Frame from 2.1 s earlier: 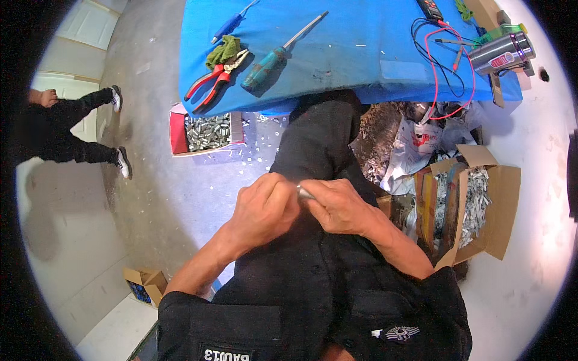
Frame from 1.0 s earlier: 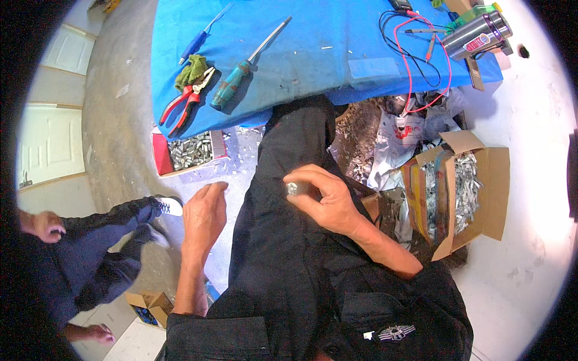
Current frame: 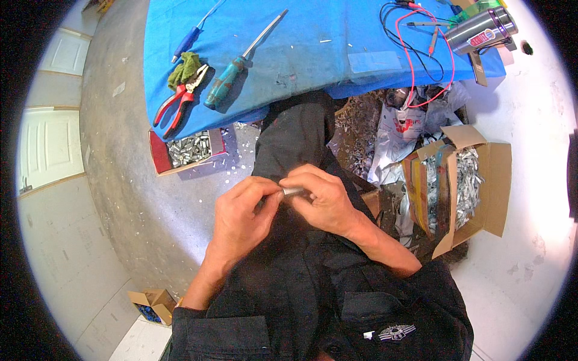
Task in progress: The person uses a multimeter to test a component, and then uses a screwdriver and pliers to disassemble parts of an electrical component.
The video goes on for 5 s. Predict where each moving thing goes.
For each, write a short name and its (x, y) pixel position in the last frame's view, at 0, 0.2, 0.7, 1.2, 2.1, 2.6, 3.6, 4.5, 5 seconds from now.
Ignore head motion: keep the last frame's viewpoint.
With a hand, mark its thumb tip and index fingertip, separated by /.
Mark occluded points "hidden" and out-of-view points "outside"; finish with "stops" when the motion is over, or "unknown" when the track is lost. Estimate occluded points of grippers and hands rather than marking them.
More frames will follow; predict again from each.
left hand: (279, 197)/(274, 190) (273, 196)/(271, 192) (274, 197)/(270, 187) (274, 197)/(272, 190) (271, 199)/(272, 196) (273, 195)/(268, 196) (278, 196)/(280, 189) (192, 176)/(189, 178) (217, 198)/(212, 196)
right hand: (291, 197)/(285, 182) (287, 198)/(283, 182) (289, 194)/(284, 181) (285, 199)/(283, 185) (285, 197)/(285, 185) (286, 198)/(284, 189) (288, 197)/(291, 184) (287, 198)/(287, 179) (292, 189)/(293, 169)

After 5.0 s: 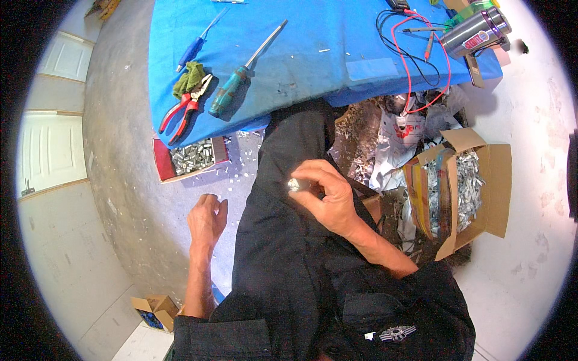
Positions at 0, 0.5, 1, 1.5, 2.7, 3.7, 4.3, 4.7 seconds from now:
small silver metal cylinder: (296, 185) (293, 185) (284, 177) (273, 172) (254, 151) (326, 80) (334, 62) (331, 61)
red-handled pliers: (190, 101) (190, 101) (190, 101) (190, 101) (190, 101) (190, 101) (191, 109) (223, 92)
left hand: (221, 204)/(216, 202) (261, 194)/(258, 186) (268, 182)/(268, 166) (258, 177)/(256, 169) (232, 163)/(239, 140) (182, 85)/(180, 83) (189, 135)/(176, 117) (212, 119)/(208, 109)
right hand: (294, 195)/(295, 175) (288, 194)/(289, 175) (279, 188)/(277, 169) (270, 185)/(265, 168) (253, 158)/(246, 152) (316, 85)/(320, 72) (327, 64)/(330, 56) (333, 58)/(330, 53)

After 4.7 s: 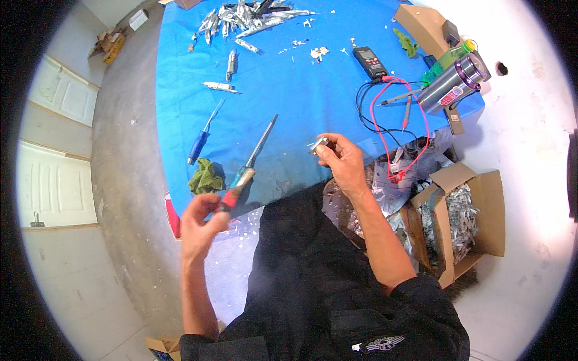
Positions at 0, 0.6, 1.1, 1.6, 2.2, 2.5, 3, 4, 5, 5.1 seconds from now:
small silver metal cylinder: (319, 145) (336, 139) (328, 143) (324, 146) stops
red-handled pliers: (233, 195) (300, 159) (299, 159) (298, 155) (299, 157) (298, 157) (302, 156) (302, 145) stops
red-tipped multimeter probe: (407, 110) (407, 110) (407, 110) (407, 110) (407, 110) (407, 110) (405, 112) (402, 125) (381, 132) (379, 134)
black-tipped multimeter probe: (400, 97) (400, 97) (400, 97) (400, 97) (400, 97) (400, 97) (400, 97) (388, 99) (294, 102) (295, 101)
left hand: (227, 213)/(221, 201) (296, 176)/(290, 167) (295, 176)/(288, 170) (295, 173)/(287, 165) (296, 173)/(289, 166) (294, 175)/(285, 163) (289, 173)/(283, 159) (395, 103)/(394, 97) (294, 94)/(297, 101) (298, 100)/(299, 104)
right hand: (319, 147)/(317, 140) (336, 142)/(337, 132) (326, 151)/(327, 138) (324, 154)/(323, 140) (325, 152)/(327, 133) (351, 147)/(353, 133) (406, 110)/(407, 118) (402, 117)/(399, 122) (377, 131)/(366, 136) (375, 132)/(364, 139)

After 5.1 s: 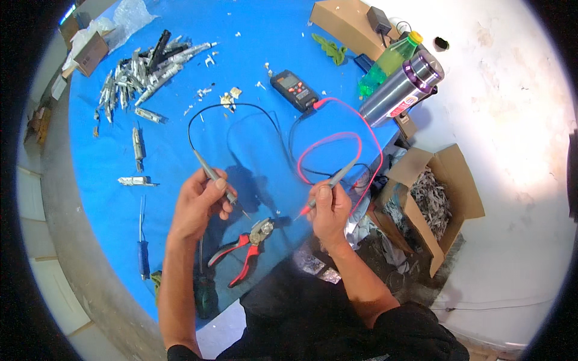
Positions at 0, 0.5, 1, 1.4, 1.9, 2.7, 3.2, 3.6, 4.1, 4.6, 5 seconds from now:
red-tipped multimeter probe: (328, 186) (316, 201) (308, 199) stops
black-tipped multimeter probe: (218, 179) (226, 187) stops
left hand: (221, 176)/(224, 176) (230, 185)/(233, 180) (237, 187)/(239, 183) stops
right hand: (323, 184)/(311, 192) (321, 192)/(308, 199) (311, 190)/(300, 201) (308, 193)/(302, 201) stops

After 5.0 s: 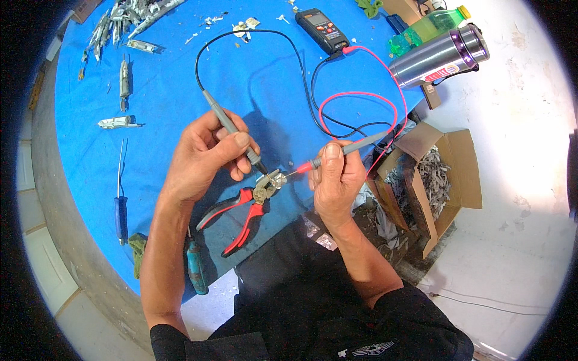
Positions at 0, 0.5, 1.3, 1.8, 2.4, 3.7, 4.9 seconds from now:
small silver metal cylinder: (279, 180) (279, 180) (279, 180) (279, 180) hidden (222, 212) (158, 314)
red-tipped multimeter probe: (337, 152) (337, 152) (337, 151) (345, 154) (378, 133) (383, 88) (383, 88)
black-tipped multimeter probe: (234, 132) (234, 132) (233, 132) (230, 126) (364, 145) (388, 102) (388, 102)
left hand: (245, 131)/(243, 128) (245, 132)/(241, 129) (244, 132)/(241, 128) (236, 130)/(233, 123) (345, 189)/(337, 142) (236, 216)/(223, 202) (156, 304)/(158, 301)

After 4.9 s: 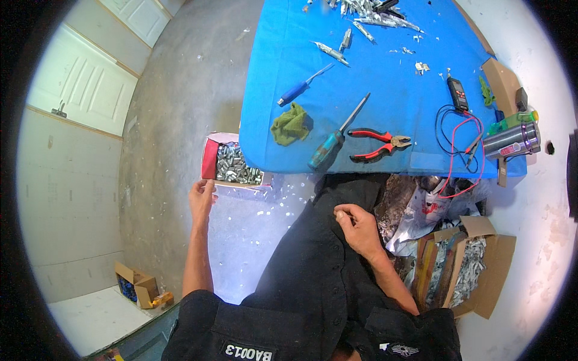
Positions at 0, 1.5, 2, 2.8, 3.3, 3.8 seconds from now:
long silver component with metal bracket: (331, 52) (333, 56) (386, 175) (376, 206) (382, 203) (383, 195)
left hand: (211, 180)/(209, 182) (323, 63)/(324, 57) (376, 189)/(380, 187) (364, 220)/(366, 214) (340, 187)/(336, 179) (313, 156)/(309, 142)
right hand: (339, 214)/(337, 209) (341, 202)/(332, 202) (383, 196)/(380, 174) (373, 221)/(376, 205) (375, 214)/(377, 199) (379, 207)/(380, 193)

